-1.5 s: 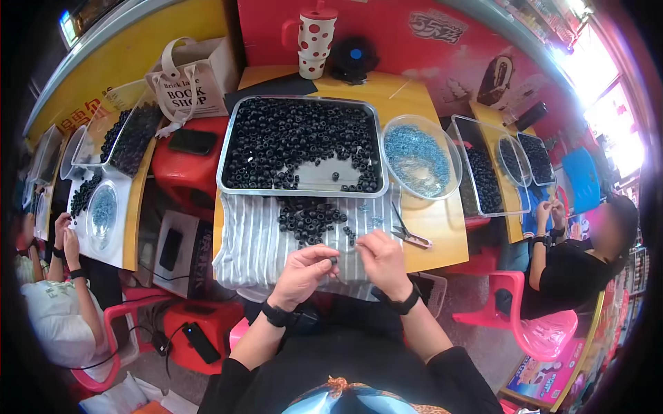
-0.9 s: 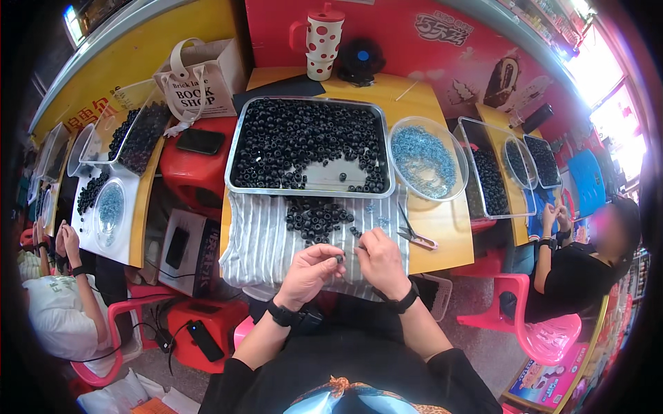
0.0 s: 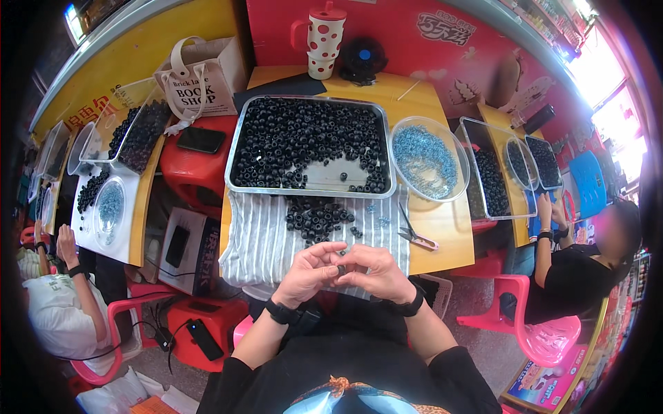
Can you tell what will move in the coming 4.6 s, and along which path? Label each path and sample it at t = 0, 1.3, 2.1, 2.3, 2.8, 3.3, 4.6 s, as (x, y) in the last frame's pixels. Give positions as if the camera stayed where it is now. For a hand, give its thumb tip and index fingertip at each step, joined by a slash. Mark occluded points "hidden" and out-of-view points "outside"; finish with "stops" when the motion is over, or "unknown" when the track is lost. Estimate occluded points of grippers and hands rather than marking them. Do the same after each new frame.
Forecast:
left hand: (335, 267)/(343, 244) (342, 284)/(346, 284) (331, 270)/(334, 261) (335, 273)/(337, 263) (332, 260)/(336, 249) (334, 272)/(341, 262) (333, 264)/(338, 254)
right hand: (342, 278)/(341, 265) (490, 197)/(496, 186) (340, 274)/(334, 267) (359, 271)/(357, 268) (377, 230)/(379, 228) (343, 276)/(343, 272) (345, 267)/(346, 264)

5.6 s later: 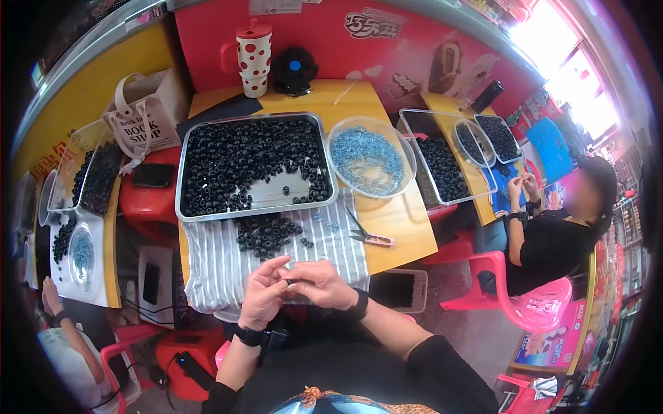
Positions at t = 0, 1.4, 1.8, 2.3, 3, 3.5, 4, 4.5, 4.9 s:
small black plastic ring: hidden hidden (305, 275) (294, 266) (292, 269) (299, 275) stops
left hand: (286, 281)/(287, 257) (298, 282)/(303, 272) (303, 279)/(306, 272) (286, 268)/(289, 261) (286, 271)/(290, 263) (294, 278)/(299, 269) (287, 273)/(293, 262) stops
right hand: (291, 287)/(285, 277) (308, 282)/(304, 278) (312, 279)/(307, 277) (304, 264)/(303, 263) (318, 246)/(319, 242) (305, 279)/(305, 275) (306, 247)/(304, 241) (305, 276)/(304, 271) (303, 279)/(302, 275)

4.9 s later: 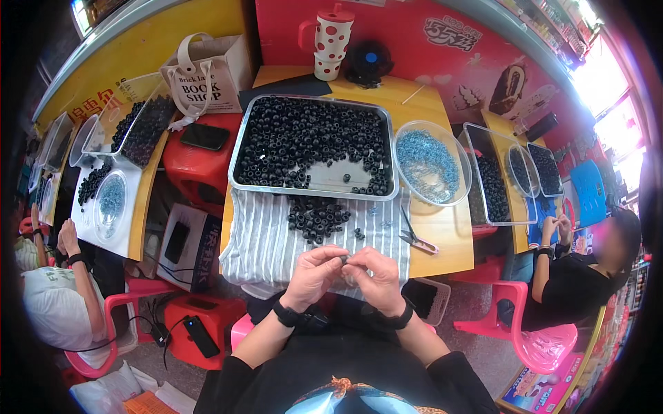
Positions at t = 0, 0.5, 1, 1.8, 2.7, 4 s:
right hand: (348, 268)/(349, 264) (343, 275)/(344, 262) (371, 263)/(373, 256) (347, 224)/(344, 220) (386, 233)/(386, 227) (353, 266)/(350, 263)

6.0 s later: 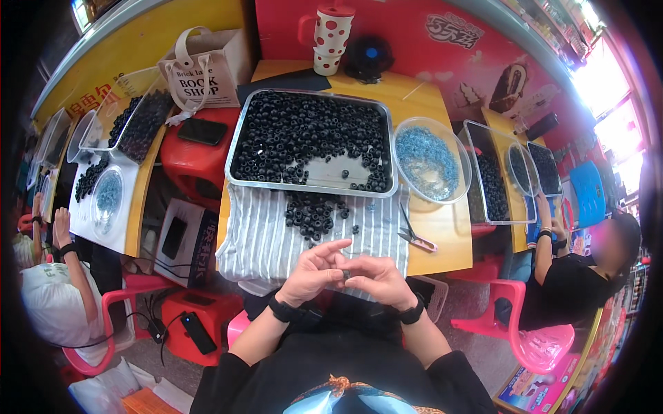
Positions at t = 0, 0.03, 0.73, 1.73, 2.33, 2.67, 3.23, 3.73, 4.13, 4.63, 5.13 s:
small black plastic ring: hidden hidden hidden (346, 244) (335, 254) (332, 252) (332, 251) (339, 259) stops
left hand: (341, 273)/(349, 243) (341, 274)/(350, 244) (334, 257)/(337, 251) (335, 258)/(340, 250) (327, 254)/(335, 245) (325, 252)/(333, 244) (324, 250)/(332, 242) (331, 259)/(339, 250) stops
right hand: (347, 281)/(341, 270) (347, 281)/(341, 272) (493, 198)/(504, 184) (350, 250)/(353, 241) (353, 219)/(355, 217) (349, 230)/(353, 225) (348, 238)/(351, 235) (352, 258)/(355, 258) (358, 251)/(359, 245) (350, 262)/(350, 256) (347, 264)/(347, 261)

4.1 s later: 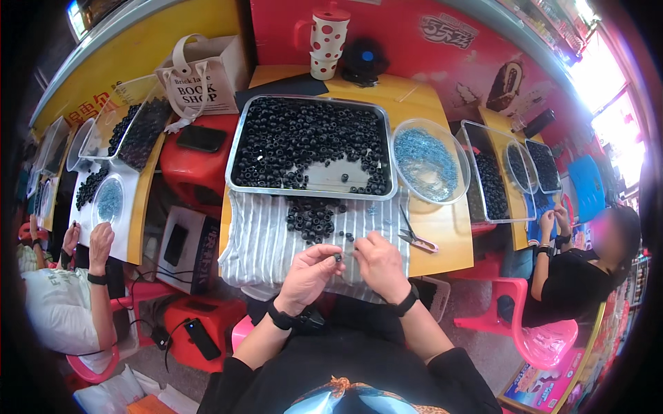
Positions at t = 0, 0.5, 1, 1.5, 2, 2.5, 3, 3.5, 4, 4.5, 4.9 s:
small black plastic ring: (338, 258) (342, 258) (342, 260) (343, 262) (342, 270) (340, 277) hidden hidden hidden hidden hidden
small black plastic ring: hidden hidden hidden hidden hidden hidden hidden (349, 237) (347, 244) (345, 263) hidden
left hand: (331, 259)/(339, 249) (333, 260)/(340, 250) (333, 261)/(340, 251) (335, 263)/(343, 251) (337, 269)/(344, 244) (335, 273)/(344, 248) (345, 272)/(354, 252) (345, 272)/(352, 272) (338, 260)/(343, 252) stops
right hand: (359, 253)/(360, 247) (351, 265)/(351, 258) (349, 267)/(348, 264) (348, 270)/(348, 264) (345, 279)/(337, 264) (342, 281)/(339, 274) (401, 257)/(402, 247) (378, 235)/(376, 224) (350, 251)/(351, 243) (390, 237)/(391, 232) (387, 234)/(389, 229)

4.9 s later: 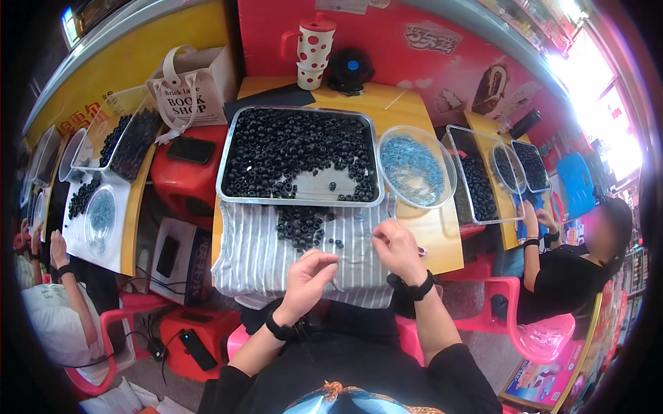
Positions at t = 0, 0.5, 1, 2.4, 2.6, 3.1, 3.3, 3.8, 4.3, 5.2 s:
left hand: (332, 267)/(336, 257) (349, 267)/(353, 257) (348, 256)/(350, 254) (350, 260)/(355, 257) (352, 263)/(354, 258) (352, 261)/(354, 259) (351, 263)/(350, 265) (352, 259)/(350, 268) (349, 251)/(353, 243) (357, 265)/(359, 259)
right hand: (376, 240)/(377, 235) (357, 265)/(357, 263) (361, 262)/(362, 259) (363, 262)/(362, 260) (364, 263)/(363, 261) (361, 265)/(360, 263) (360, 267)/(359, 264) (364, 269)/(363, 263) (375, 255)/(374, 253) (364, 262)/(363, 258)

